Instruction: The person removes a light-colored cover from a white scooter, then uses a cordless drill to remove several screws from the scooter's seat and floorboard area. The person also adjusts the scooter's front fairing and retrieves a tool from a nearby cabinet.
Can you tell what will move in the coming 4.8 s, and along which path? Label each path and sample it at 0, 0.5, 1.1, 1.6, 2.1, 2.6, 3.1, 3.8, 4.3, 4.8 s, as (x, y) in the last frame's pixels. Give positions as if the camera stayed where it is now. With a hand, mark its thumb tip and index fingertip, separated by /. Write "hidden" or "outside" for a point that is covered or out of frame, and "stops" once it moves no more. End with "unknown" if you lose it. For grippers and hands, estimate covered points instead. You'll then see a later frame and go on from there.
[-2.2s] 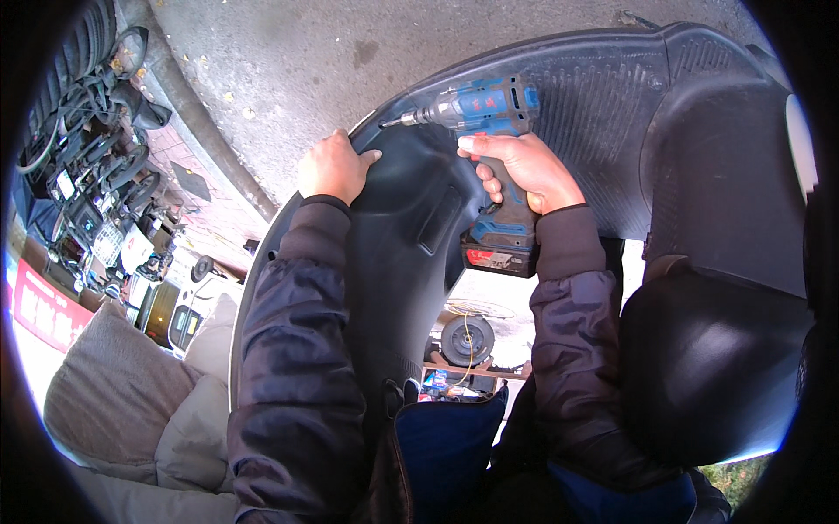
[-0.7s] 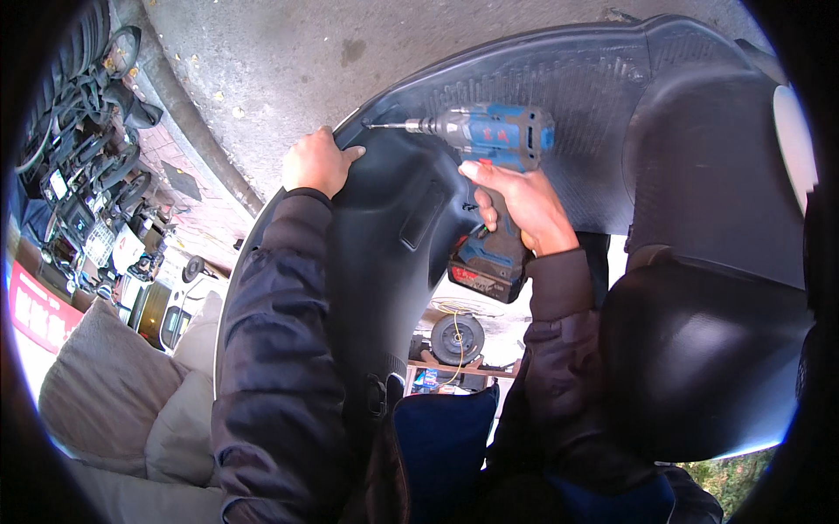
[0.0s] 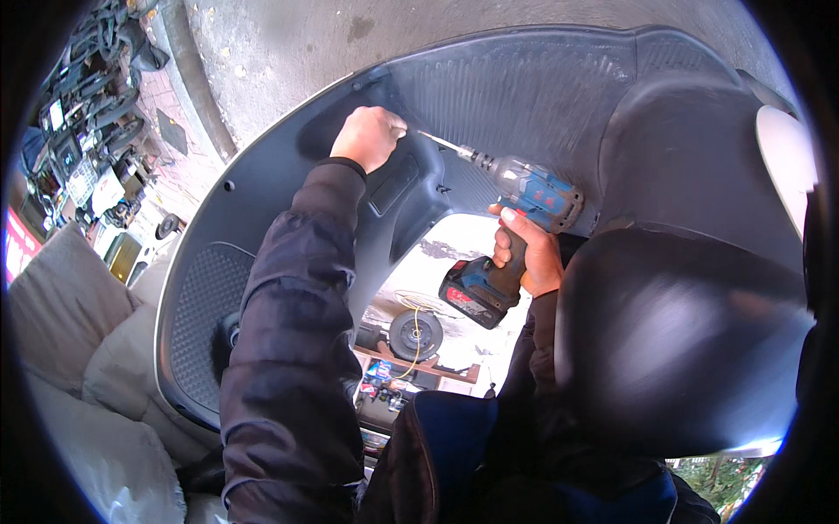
blue cordless drill: (518, 229) (531, 179) (524, 178) stops
light gray quilted scooter cover: (85, 367) (85, 367) (85, 367) (85, 367) (85, 367) (85, 367) hidden outside outside outside
left hand: (401, 132)/(405, 128) (441, 185)/(444, 166) (545, 360)/(545, 346) (519, 433)/(517, 418) (455, 433)/(455, 426) (400, 405)/(400, 397) (327, 360)/(329, 351) (219, 317)/(220, 307) (175, 272)/(179, 264) (68, 238)/(81, 185)
right hand: (509, 215)/(494, 213) (523, 184)/(526, 175) (546, 380)/(548, 346) (595, 450)/(603, 426) (467, 443)/(463, 432) (337, 389)/(322, 373) unknown

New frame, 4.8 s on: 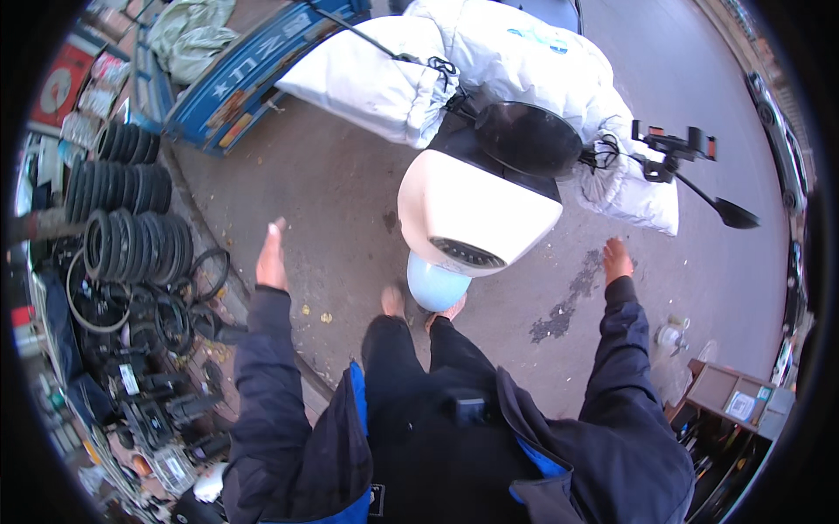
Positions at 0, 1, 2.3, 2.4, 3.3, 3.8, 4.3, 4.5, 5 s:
white scooter front fairing: (472, 216) (469, 266) (476, 272) (480, 263) (491, 235) (505, 235) (480, 225) (475, 231) (472, 225)
left hand: (275, 223)/(285, 217) (381, 160)/(385, 169) (394, 167)/(396, 173) (398, 167)/(400, 170) (399, 194)/(412, 201) (407, 198)/(423, 204) (412, 199)/(428, 204) (413, 201)/(428, 206) (419, 203)/(432, 214)
right hand: (613, 235)/(606, 234) (577, 221)/(578, 215) (573, 259)/(562, 253) (572, 266)/(561, 259) (562, 275)/(549, 268) (570, 258)/(559, 256) (465, 191)/(493, 170) (444, 181)/(479, 174) (450, 171)/(478, 171)

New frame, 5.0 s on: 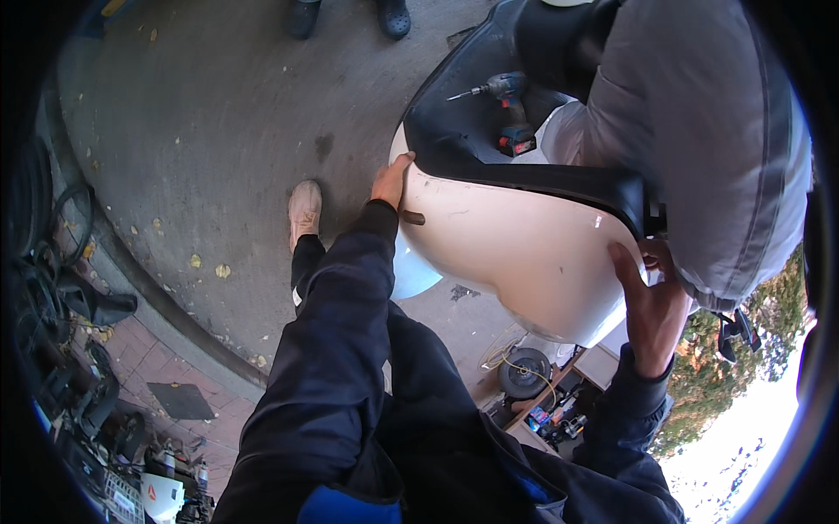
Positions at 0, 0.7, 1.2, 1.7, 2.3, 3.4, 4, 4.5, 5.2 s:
white scooter front fairing: (524, 249) (522, 261) (524, 265) (520, 263) (514, 261) (496, 253) stops
left hand: (409, 154)/(411, 167) (523, 209)/(489, 196) (524, 216)/(476, 194) (527, 223)/(502, 198) (534, 229)/(507, 204) (544, 236)/(518, 209) (544, 232)/(518, 209) (543, 234)/(516, 207) (537, 230)/(505, 210)
right hand: (618, 248)/(637, 257) (609, 254)/(627, 269) (618, 277)/(634, 261) (487, 173)/(482, 172) (449, 181)/(450, 161) (429, 168)/(432, 147) (428, 169)/(435, 148) (434, 169)/(434, 144) (433, 174)/(432, 147)

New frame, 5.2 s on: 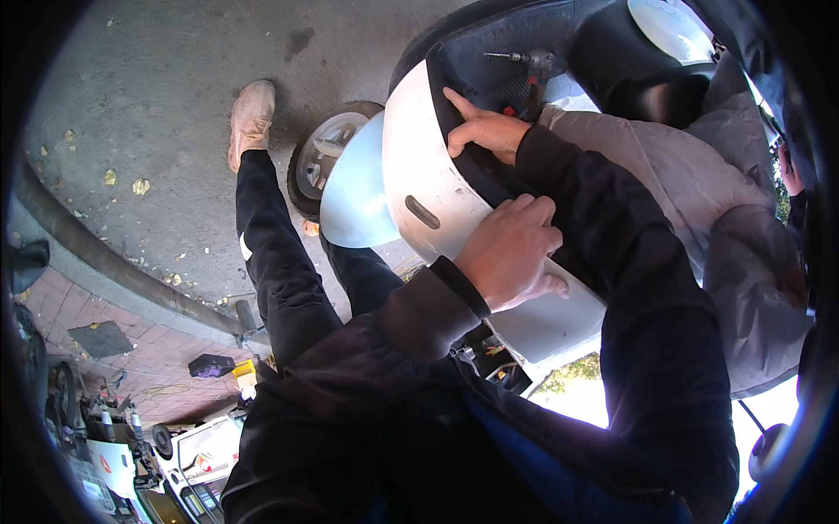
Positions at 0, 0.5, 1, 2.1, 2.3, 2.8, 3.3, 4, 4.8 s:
white scooter front fairing: (469, 229) (482, 243) (483, 251) (474, 222) (482, 224) (493, 213) (486, 205) (486, 197) (486, 197)
left hand: (559, 287)/(539, 255) (486, 192)/(421, 143) (454, 165)/(405, 126) (423, 135)/(395, 153) (422, 139)/(396, 162) (411, 98)/(411, 115) (349, 164)/(353, 153) (287, 339)/(266, 298) (411, 340)/(413, 326)
right hand: (452, 149)/(447, 101) (454, 149)/(443, 103) (453, 150)/(444, 102) (457, 139)/(451, 96) (461, 140)/(455, 97) (475, 144)/(459, 95) (471, 113)/(454, 79) (396, 359)/(393, 348) (294, 386)/(289, 384)

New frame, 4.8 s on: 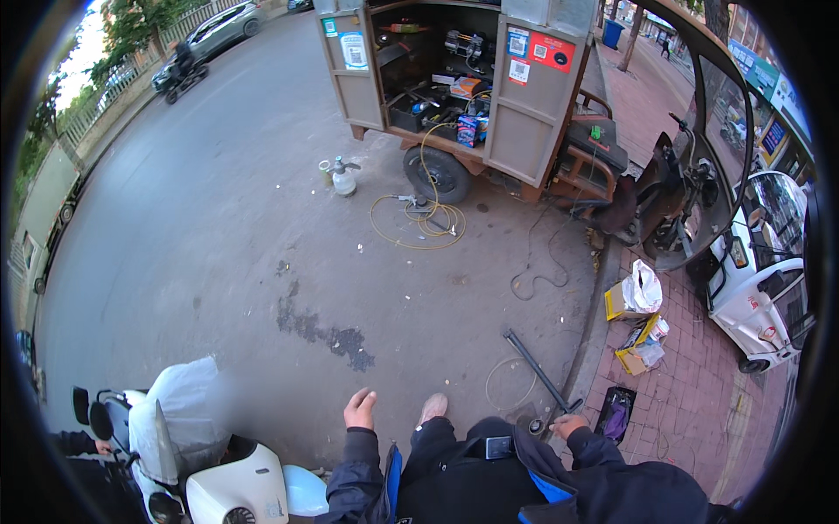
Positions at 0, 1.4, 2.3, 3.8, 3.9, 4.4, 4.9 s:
left hand: (373, 397)/(365, 390) (349, 214)/(348, 218) (398, 150)/(398, 153) (398, 165)/(399, 169) stops
right hand: (552, 425)/(556, 423) (451, 157)/(449, 158) (421, 155)/(420, 152) (430, 120)/(429, 121) (431, 116)/(428, 116) (431, 107)/(427, 105) (421, 125)/(423, 120)

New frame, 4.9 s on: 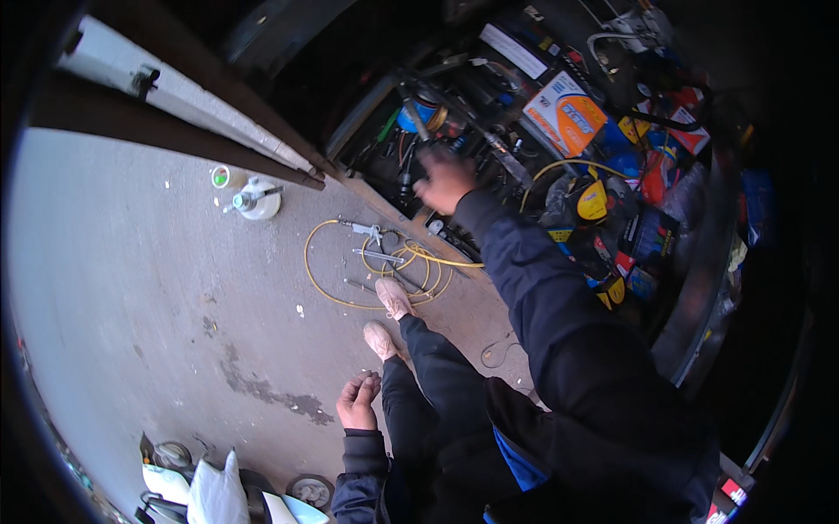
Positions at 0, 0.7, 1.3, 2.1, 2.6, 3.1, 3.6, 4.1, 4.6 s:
left hand: (366, 380)/(368, 372) (328, 405)/(329, 396) (332, 409)/(335, 402) (340, 384)/(330, 408) unknown
right hand: (420, 190)/(426, 157) (416, 388)/(413, 372) (420, 395)/(419, 378) (443, 398)/(446, 377) (434, 397)/(438, 375) (433, 385)/(436, 366) (454, 221)/(464, 197) (422, 337)/(426, 317) (442, 479)/(439, 477)

